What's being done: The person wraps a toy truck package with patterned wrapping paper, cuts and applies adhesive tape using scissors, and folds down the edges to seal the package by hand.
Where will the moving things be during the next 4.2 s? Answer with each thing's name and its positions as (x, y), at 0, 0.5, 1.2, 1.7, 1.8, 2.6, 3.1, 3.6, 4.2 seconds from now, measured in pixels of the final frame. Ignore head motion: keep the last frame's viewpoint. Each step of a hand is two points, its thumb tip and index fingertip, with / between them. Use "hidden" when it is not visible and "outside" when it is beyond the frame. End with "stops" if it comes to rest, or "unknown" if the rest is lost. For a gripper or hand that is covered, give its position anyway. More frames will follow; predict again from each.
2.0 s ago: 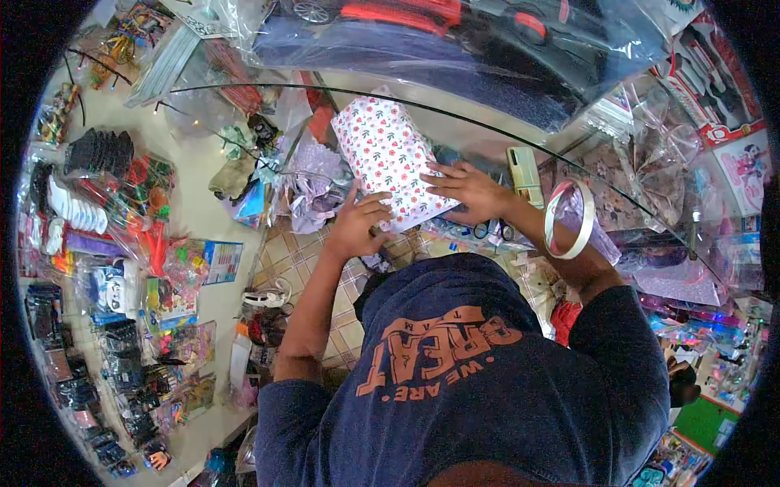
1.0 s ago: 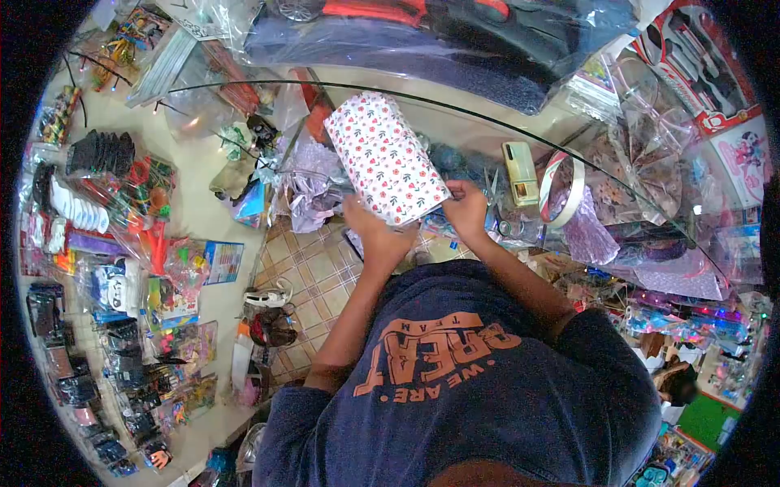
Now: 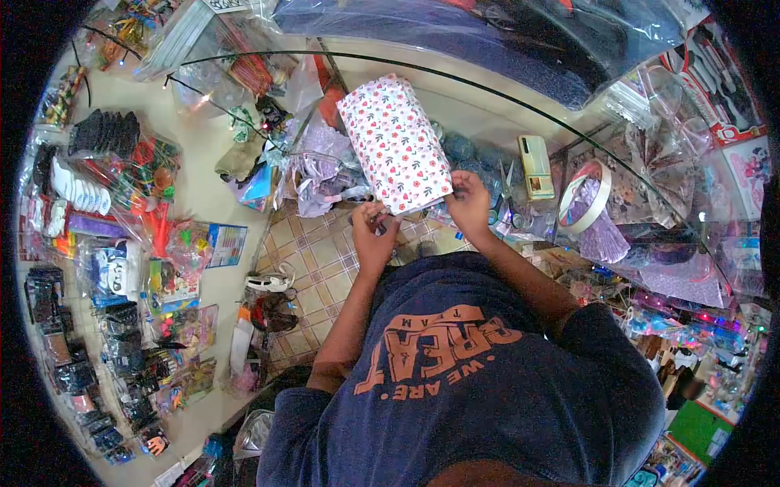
package wrapped in white floral paper: (394, 144) (391, 142) (389, 134) (387, 140) (386, 142) (381, 141) stops
left hand: (397, 219)/(375, 206) (391, 214)/(368, 201) (431, 190)/(429, 164) (392, 206)/(371, 188) (376, 219)/(353, 208) (360, 205)/(353, 198) (365, 197)/(359, 185) (367, 192)/(369, 187) (359, 193)/(369, 177)
right hand: (443, 188)/(452, 173) (443, 190)/(448, 178) (450, 190)/(451, 177) (440, 191)/(439, 182) (439, 191)/(438, 183) (432, 198)/(428, 192) (436, 197)/(434, 190) (434, 185)/(427, 179) (422, 178)/(405, 172)

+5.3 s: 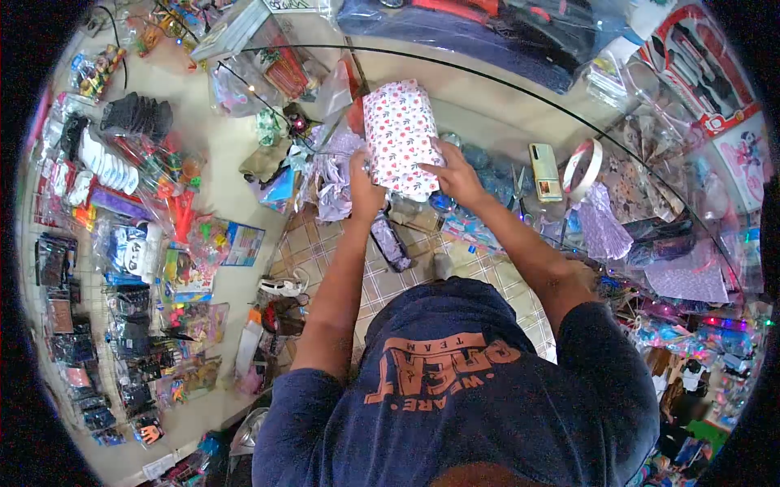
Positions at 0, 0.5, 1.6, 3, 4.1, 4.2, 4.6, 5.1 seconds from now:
package wrapped in white floral paper: (401, 139) (405, 135) (405, 140) (409, 149) (395, 167) (395, 170) (401, 158) (396, 137)
left hand: (383, 179)/(377, 155) (386, 166)/(368, 146) (383, 187)/(390, 175) (380, 184)/(371, 159) (368, 211)/(367, 173) (366, 213)/(368, 175) (383, 200)/(382, 170) (387, 184)/(387, 147)
right hand: (439, 174)/(419, 165) (445, 168)/(431, 148) (450, 182)/(426, 172) (429, 146)/(421, 152) (435, 205)/(418, 140) (431, 205)/(415, 146) (439, 195)/(423, 161) (445, 177)/(425, 153)

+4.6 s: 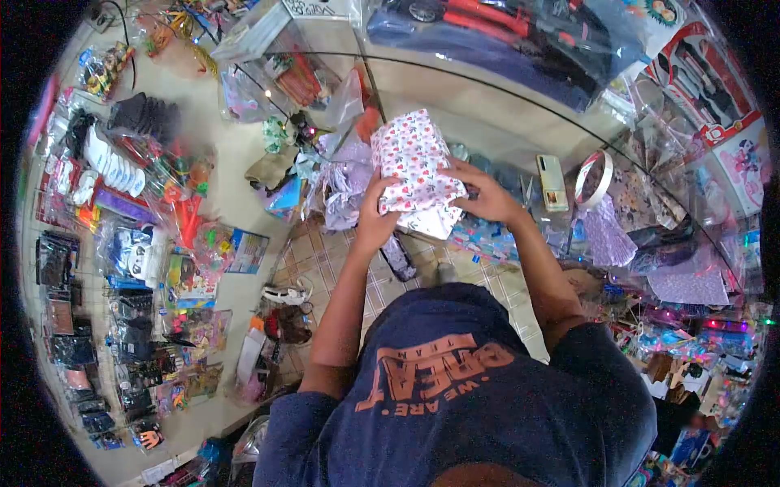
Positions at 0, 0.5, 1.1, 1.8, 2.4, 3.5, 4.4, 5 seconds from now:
package wrapped in white floral paper: (417, 169) (410, 147) stops
left hand: (398, 210)/(398, 180) (401, 194)/(402, 158) (396, 191)/(407, 179) (435, 204)/(434, 181) (432, 197)/(434, 183) (420, 210)/(423, 204) (415, 202)/(413, 203) (421, 209)/(415, 203)
right hand: (454, 205)/(439, 173) (457, 187)/(438, 164) (450, 179)/(435, 170) (455, 180)/(434, 177) (451, 181)/(436, 175) (447, 183)/(435, 179) (452, 194)/(452, 185) (451, 191)/(452, 188)

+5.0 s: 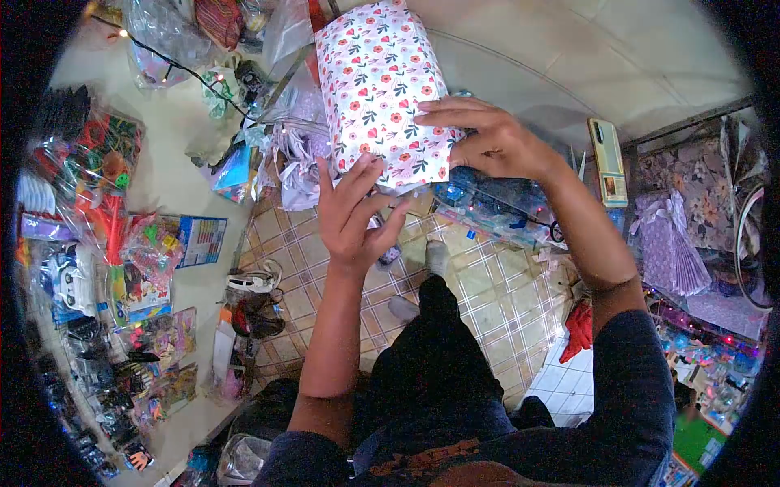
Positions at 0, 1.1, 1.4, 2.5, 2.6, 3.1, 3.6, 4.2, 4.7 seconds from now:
package wrapped in white floral paper: (383, 95) (382, 93) (381, 93) (378, 96) (378, 94) (376, 91) (357, 97) (193, 407) (227, 419)
left hand: (402, 198)/(390, 189) (380, 196)/(382, 171) (370, 185)/(382, 170) (374, 192)/(374, 191) (376, 191)/(376, 187) (349, 126)/(326, 137) (353, 138)/(354, 131) (201, 428)/(219, 402) (228, 433)/(241, 410)
right hand: (459, 166)/(460, 161) (453, 162)/(447, 155) (450, 161)/(445, 153) (460, 165)/(452, 158) (459, 164)/(453, 156) (462, 172)/(460, 165) (470, 190)/(465, 182) (268, 453)/(257, 450) (282, 445)/(259, 445)

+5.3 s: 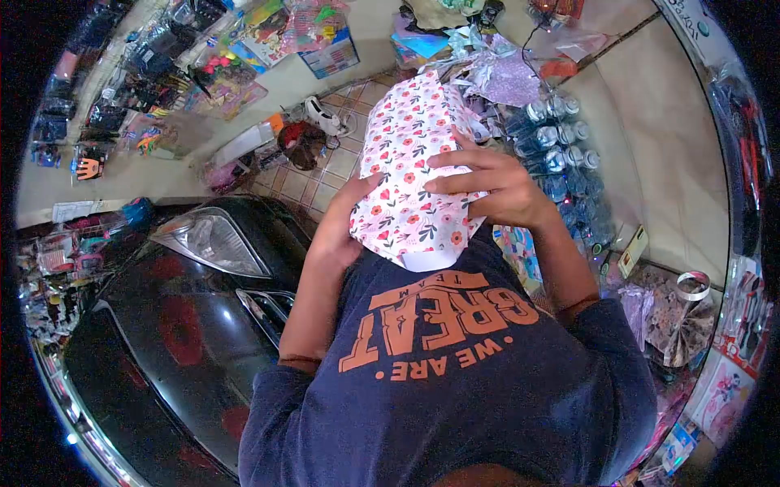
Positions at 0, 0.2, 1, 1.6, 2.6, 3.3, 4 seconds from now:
package wrapped in white floral paper: (416, 172) (420, 185) (446, 176) (461, 201) (523, 169) (578, 122) (581, 117)
left hand: (376, 179)/(385, 171) (383, 187)/(351, 167) (402, 164)/(387, 134) (434, 197)/(417, 159) (485, 218)/(505, 193) (547, 150)/(569, 138) (538, 135)/(556, 135)
right hand: (471, 220)/(483, 208) (472, 228)/(483, 218) (498, 206)/(485, 131) (503, 233)/(481, 202) (545, 220)/(542, 192) (582, 164)/(584, 142) (584, 181)/(582, 153)

